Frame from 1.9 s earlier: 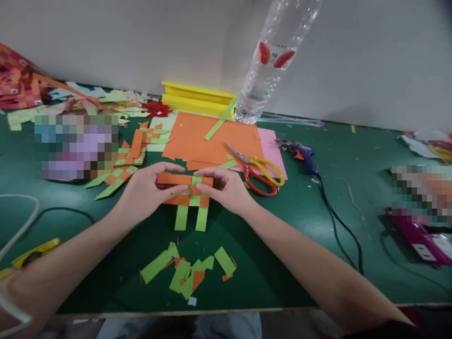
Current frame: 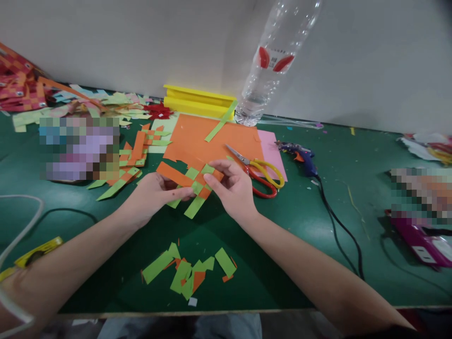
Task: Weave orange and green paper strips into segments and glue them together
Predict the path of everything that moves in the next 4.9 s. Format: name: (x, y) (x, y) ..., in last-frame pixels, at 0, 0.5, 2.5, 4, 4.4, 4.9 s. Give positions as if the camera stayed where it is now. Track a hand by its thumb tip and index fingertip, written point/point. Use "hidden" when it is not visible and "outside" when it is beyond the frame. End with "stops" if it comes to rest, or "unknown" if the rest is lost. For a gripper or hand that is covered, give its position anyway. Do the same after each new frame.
left hand: (195, 191)/(193, 185) (196, 191)/(192, 192) (192, 190)/(176, 200) (198, 196)/(171, 205) (198, 193)/(195, 186) (194, 190)/(192, 186)
right hand: (206, 176)/(209, 166) (204, 176)/(208, 167) (205, 175)/(207, 176) (197, 184)/(202, 192) (199, 182)/(210, 195) (199, 182)/(200, 186)

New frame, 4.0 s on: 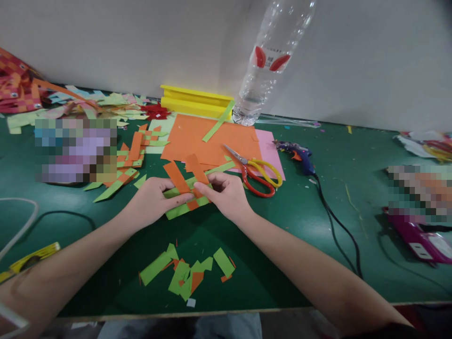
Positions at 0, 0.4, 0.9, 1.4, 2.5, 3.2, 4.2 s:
orange and green woven paper piece: (189, 189) (189, 189) (189, 187) (186, 179) (189, 185) (184, 201) (185, 205)
left hand: (195, 196)/(169, 206) (195, 193)/(192, 186) (191, 191)/(190, 186) (187, 180)/(182, 182) (179, 175)/(179, 173) (186, 185)/(184, 184) (189, 190)/(188, 192)
right hand: (194, 184)/(199, 192) (196, 183)/(208, 195) (196, 182)/(197, 186) (203, 176)/(205, 168) (203, 177)/(207, 167) (192, 192)/(192, 193) (192, 193)/(192, 197)

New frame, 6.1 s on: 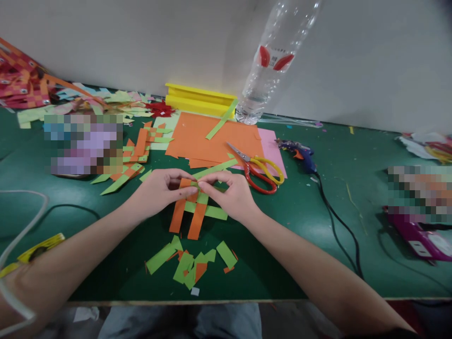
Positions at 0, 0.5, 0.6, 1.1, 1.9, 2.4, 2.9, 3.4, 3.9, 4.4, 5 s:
orange and green woven paper piece: (192, 201) (192, 200) (193, 200) (193, 197) (197, 192) (196, 193) (194, 199) stops
left hand: (199, 190)/(195, 185) (198, 194)/(169, 196) (198, 195)/(170, 198) (198, 196)/(183, 201) (200, 203)/(187, 201) (200, 191)/(182, 198) (200, 195)/(173, 201) (198, 198)/(180, 202) (200, 201)/(174, 201) (199, 205)/(181, 204) (199, 208)/(193, 201)
right hand: (201, 185)/(198, 189) (201, 184)/(201, 190) (201, 184)/(201, 189) (202, 182)/(202, 187) (207, 176)/(205, 180) (206, 177)/(204, 179) (201, 183)/(200, 186) stops

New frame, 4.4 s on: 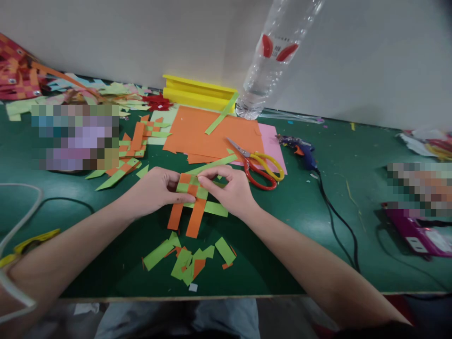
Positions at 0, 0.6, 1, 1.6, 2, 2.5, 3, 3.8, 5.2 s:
orange and green woven paper piece: (192, 196) (193, 195) (197, 187) (198, 185) (198, 185) (196, 197) (189, 166) (191, 169) (193, 175)
left hand: (197, 201)/(179, 200) (197, 204)/(192, 197) (199, 196)/(191, 198) (199, 194)/(188, 202) (199, 187)/(192, 197) (192, 184)/(203, 182) (185, 173)/(176, 183) (188, 170)/(178, 171) (186, 166)/(183, 166)
right hand: (200, 179)/(200, 184) (201, 178)/(199, 182) (207, 171)/(205, 174) (208, 170)/(205, 172) (209, 168)/(207, 170) (201, 177)/(199, 178) (231, 149)/(215, 154) (207, 168)/(210, 173) (204, 173)/(202, 177)

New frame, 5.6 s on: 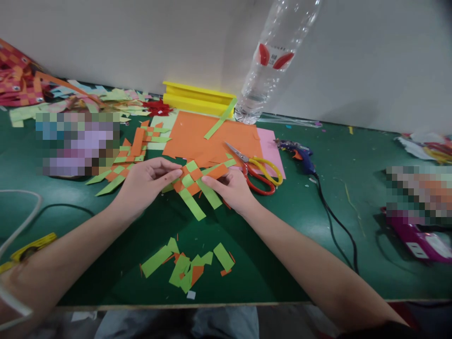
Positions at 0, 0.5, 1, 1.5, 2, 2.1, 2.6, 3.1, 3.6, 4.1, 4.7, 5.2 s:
orange and green woven paper piece: (192, 182) (193, 182) (191, 196) (188, 201) (185, 204) stops
left hand: (184, 173)/(181, 173) (182, 172)/(180, 173) (188, 186)/(188, 186) (186, 187)/(189, 189) (182, 190)/(187, 192) (183, 190)/(187, 192) (186, 197)/(183, 196) (189, 200)/(184, 198) (187, 206)/(183, 207) (188, 205)/(183, 209) (189, 206)/(185, 211) (188, 212)/(186, 212)
right hand: (202, 179)/(201, 183) (241, 155)/(204, 178) (212, 177)/(205, 170) (195, 197)/(189, 197) (192, 200)/(188, 200) (192, 200)/(188, 200) (209, 191)/(192, 193) stops

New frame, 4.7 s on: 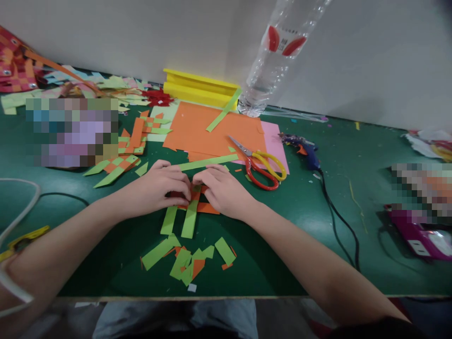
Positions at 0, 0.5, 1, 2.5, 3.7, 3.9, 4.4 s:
orange and green woven paper piece: (186, 200) (186, 200) (187, 199) (186, 195) (180, 173) (184, 179) (197, 169)
left hand: (191, 200)/(187, 204) (190, 206)/(187, 206) (189, 204)/(187, 205) (183, 178)/(185, 177) (176, 158)/(173, 158) (175, 154)/(176, 165) (190, 172)/(168, 181)
right hand: (210, 186)/(195, 188) (210, 186)/(194, 187) (211, 186)/(195, 188) (210, 186)/(192, 186) (211, 181)/(190, 169) (202, 183)/(194, 182) (212, 167)/(212, 167)

